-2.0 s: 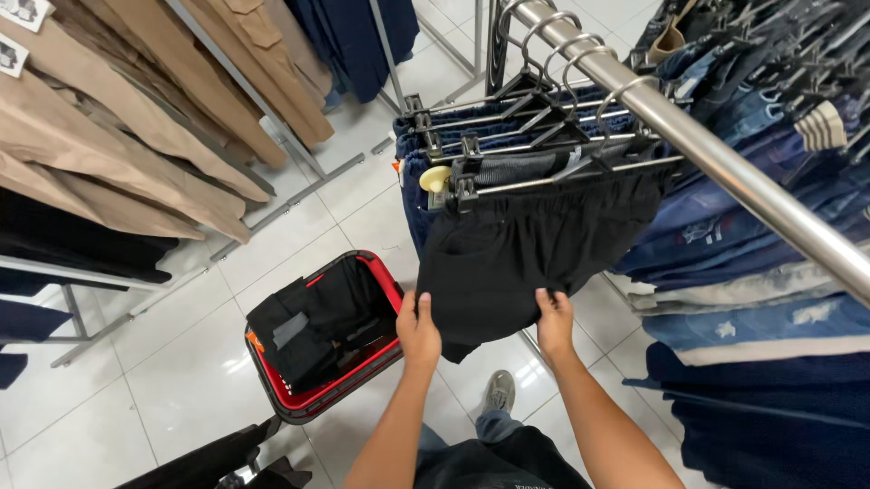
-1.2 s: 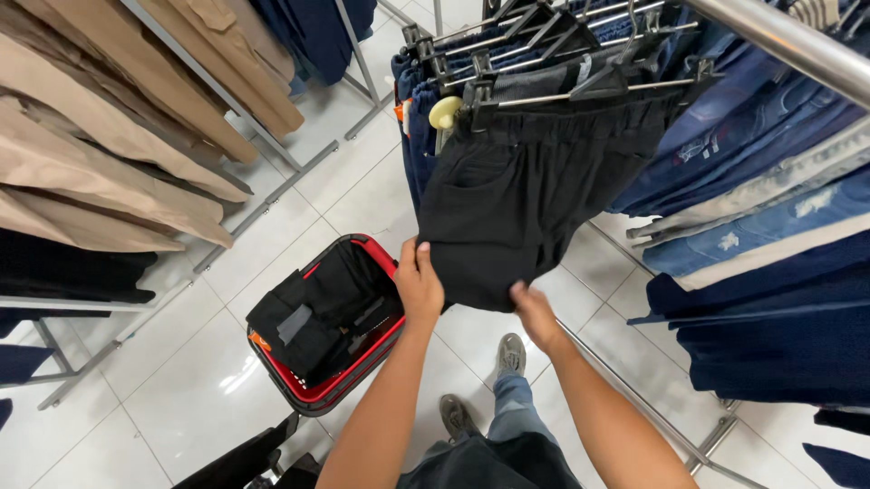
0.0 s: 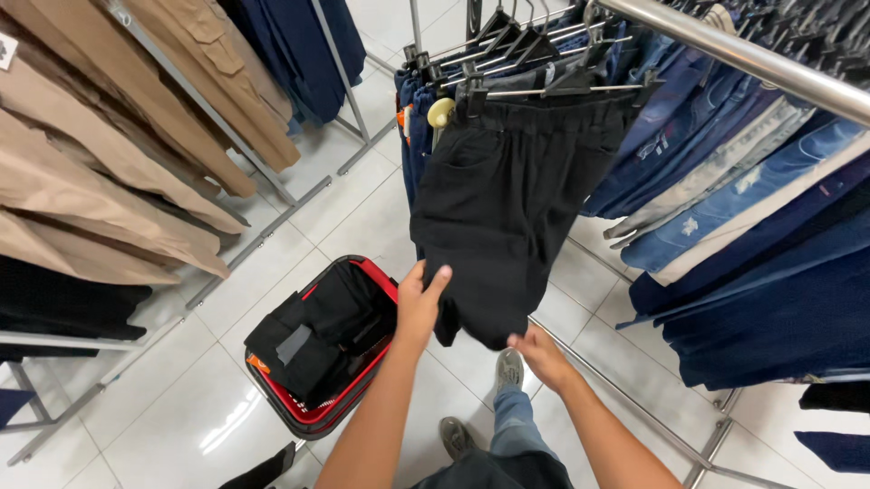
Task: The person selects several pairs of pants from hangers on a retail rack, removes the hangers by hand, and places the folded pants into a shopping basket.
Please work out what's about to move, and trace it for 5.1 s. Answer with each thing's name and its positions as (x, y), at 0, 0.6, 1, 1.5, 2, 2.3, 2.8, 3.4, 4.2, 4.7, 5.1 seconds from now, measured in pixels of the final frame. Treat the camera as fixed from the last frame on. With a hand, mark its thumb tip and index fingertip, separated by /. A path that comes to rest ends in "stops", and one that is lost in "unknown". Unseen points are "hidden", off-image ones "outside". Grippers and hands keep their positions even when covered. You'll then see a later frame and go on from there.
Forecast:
plain black pants with clip hanger: (503, 211) (505, 219) (519, 227) (541, 253) (546, 265) (566, 272) (565, 269) (551, 269) (545, 261) (552, 242) (544, 260)
left hand: (449, 275)/(446, 267) (449, 320)/(457, 322) (475, 309)/(477, 301) (534, 393)/(528, 375) (520, 388)/(521, 383) (523, 376)/(527, 369) (580, 435)/(570, 427) (517, 425)/(517, 417) (554, 441)/(558, 439) (553, 400)/(544, 397) (519, 425)/(510, 415)
right hand: (508, 331)/(499, 322) (547, 319)/(535, 325) (579, 310)/(568, 308) (596, 394)/(572, 362) (613, 353)/(604, 365) (648, 377)/(608, 374) (633, 426)/(612, 398) (624, 393)/(623, 409) (612, 423)/(596, 428) (610, 369)/(613, 380) (583, 380)/(591, 396)

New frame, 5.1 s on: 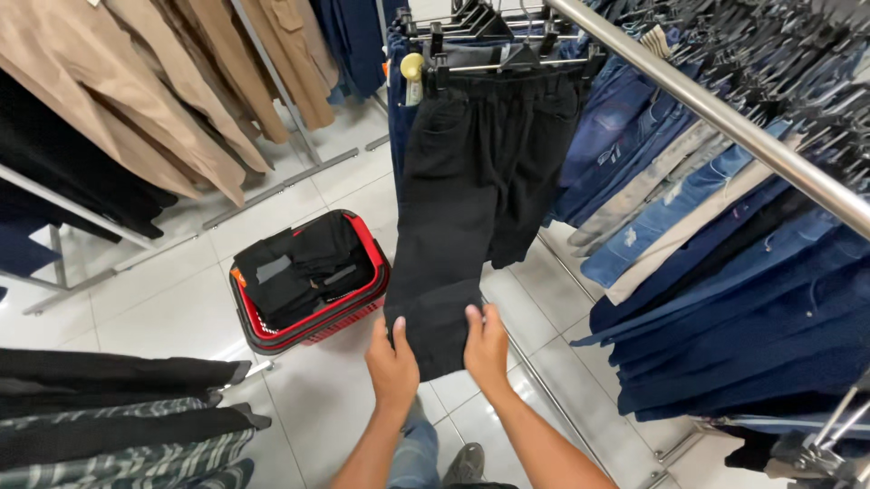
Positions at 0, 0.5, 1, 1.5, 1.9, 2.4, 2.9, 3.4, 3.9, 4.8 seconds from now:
plain black pants with clip hanger: (465, 204) (447, 194) (447, 200) (468, 203) (519, 192) (506, 197) (490, 191) (475, 200) (480, 204) (483, 213)
left hand: (401, 328)/(402, 325) (324, 348)/(318, 348) unknown
right hand: (474, 317)/(478, 335) (511, 313)/(505, 310) (524, 214)/(542, 201) (523, 253)/(517, 269) (545, 276)/(544, 274) (565, 277)/(555, 285) (545, 278)/(531, 294) (477, 318)/(473, 323) (503, 317)/(490, 340) (494, 335)/(481, 353)

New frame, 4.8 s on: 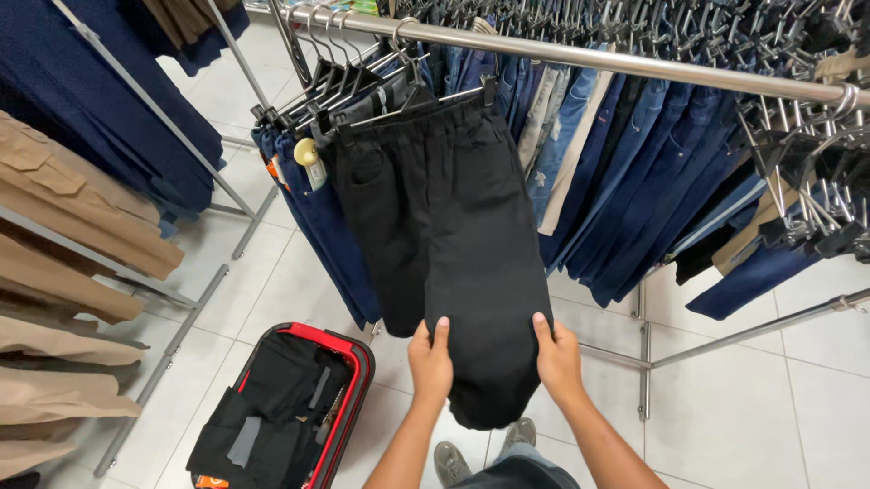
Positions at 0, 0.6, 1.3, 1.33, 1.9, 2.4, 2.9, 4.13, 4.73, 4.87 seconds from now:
plain black pants with clip hanger: (455, 238) (456, 229) (461, 220) (460, 221) (447, 222) (453, 223) (455, 223) (456, 229) (448, 213) (423, 201)
left hand: (442, 328)/(450, 322) (441, 301)/(438, 294) (449, 342)/(458, 350) (447, 340)/(457, 356) (433, 303)/(434, 298) (469, 353)/(472, 338) (450, 330)/(459, 342) (483, 425)/(483, 442) outside/(489, 483) outside
right hand: (539, 325)/(538, 347) (557, 334)/(516, 329) (543, 350)/(528, 348) (543, 350)/(527, 352) (545, 330)/(508, 321) (525, 350)/(520, 347) (532, 328)/(532, 352) (567, 405)/(568, 433) (538, 449)/(550, 433) outside/(527, 465)

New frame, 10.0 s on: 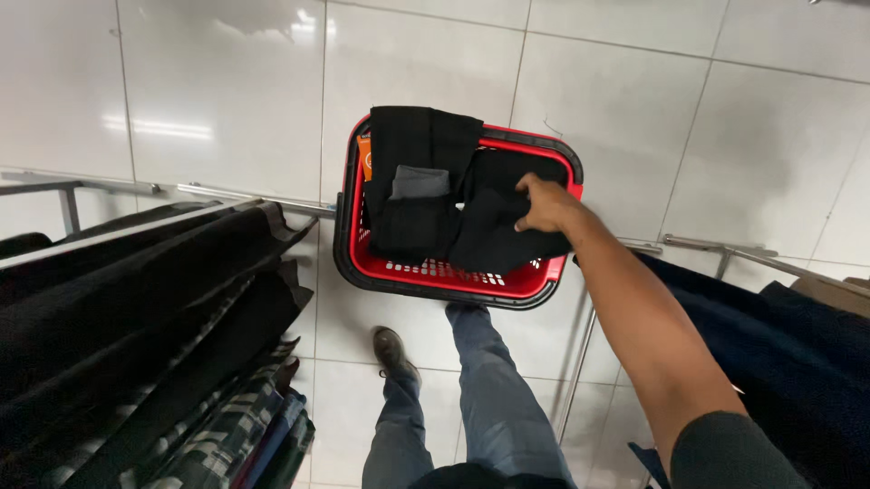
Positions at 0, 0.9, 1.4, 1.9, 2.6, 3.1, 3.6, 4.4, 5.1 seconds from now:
black pants with white stripes: (506, 211) outside outside outside outside outside outside outside outside
left hand: outside/(522, 447) outside outside outside outside outside outside outside outside
right hand: (513, 238)/(518, 194) outside outside outside outside outside outside outside outside

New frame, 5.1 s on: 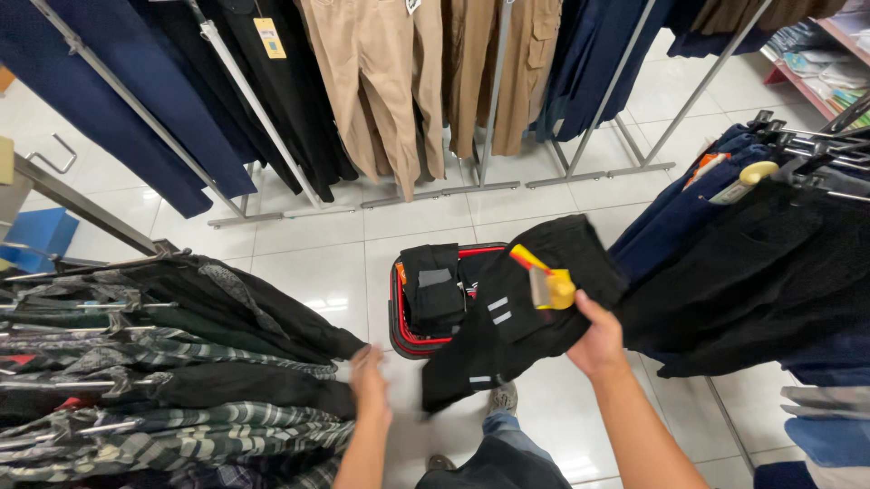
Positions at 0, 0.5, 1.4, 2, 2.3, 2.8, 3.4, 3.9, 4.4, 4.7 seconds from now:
black pants with white stripes: (523, 306) (519, 303) (515, 326) (512, 328) (510, 329) (500, 315) (480, 336) (450, 327) (463, 323) (466, 314)
left hand: (377, 354)/(374, 353) (485, 359)/(489, 335) (506, 351)/(510, 354) (496, 333)/(481, 326) (453, 343)/(449, 319) (517, 368)/(478, 311) (441, 316)/(438, 297) (408, 314)/(409, 287) (405, 339)/(398, 281) (399, 307)/(374, 284)
right hand: (579, 303)/(559, 284) (534, 319)/(530, 297) (541, 313)/(527, 304) (529, 304)/(516, 294) (530, 311)/(516, 293) (528, 346)/(480, 328) (525, 323)/(533, 292) (560, 296)/(566, 288) (571, 265)/(561, 271) (570, 272)/(573, 270)

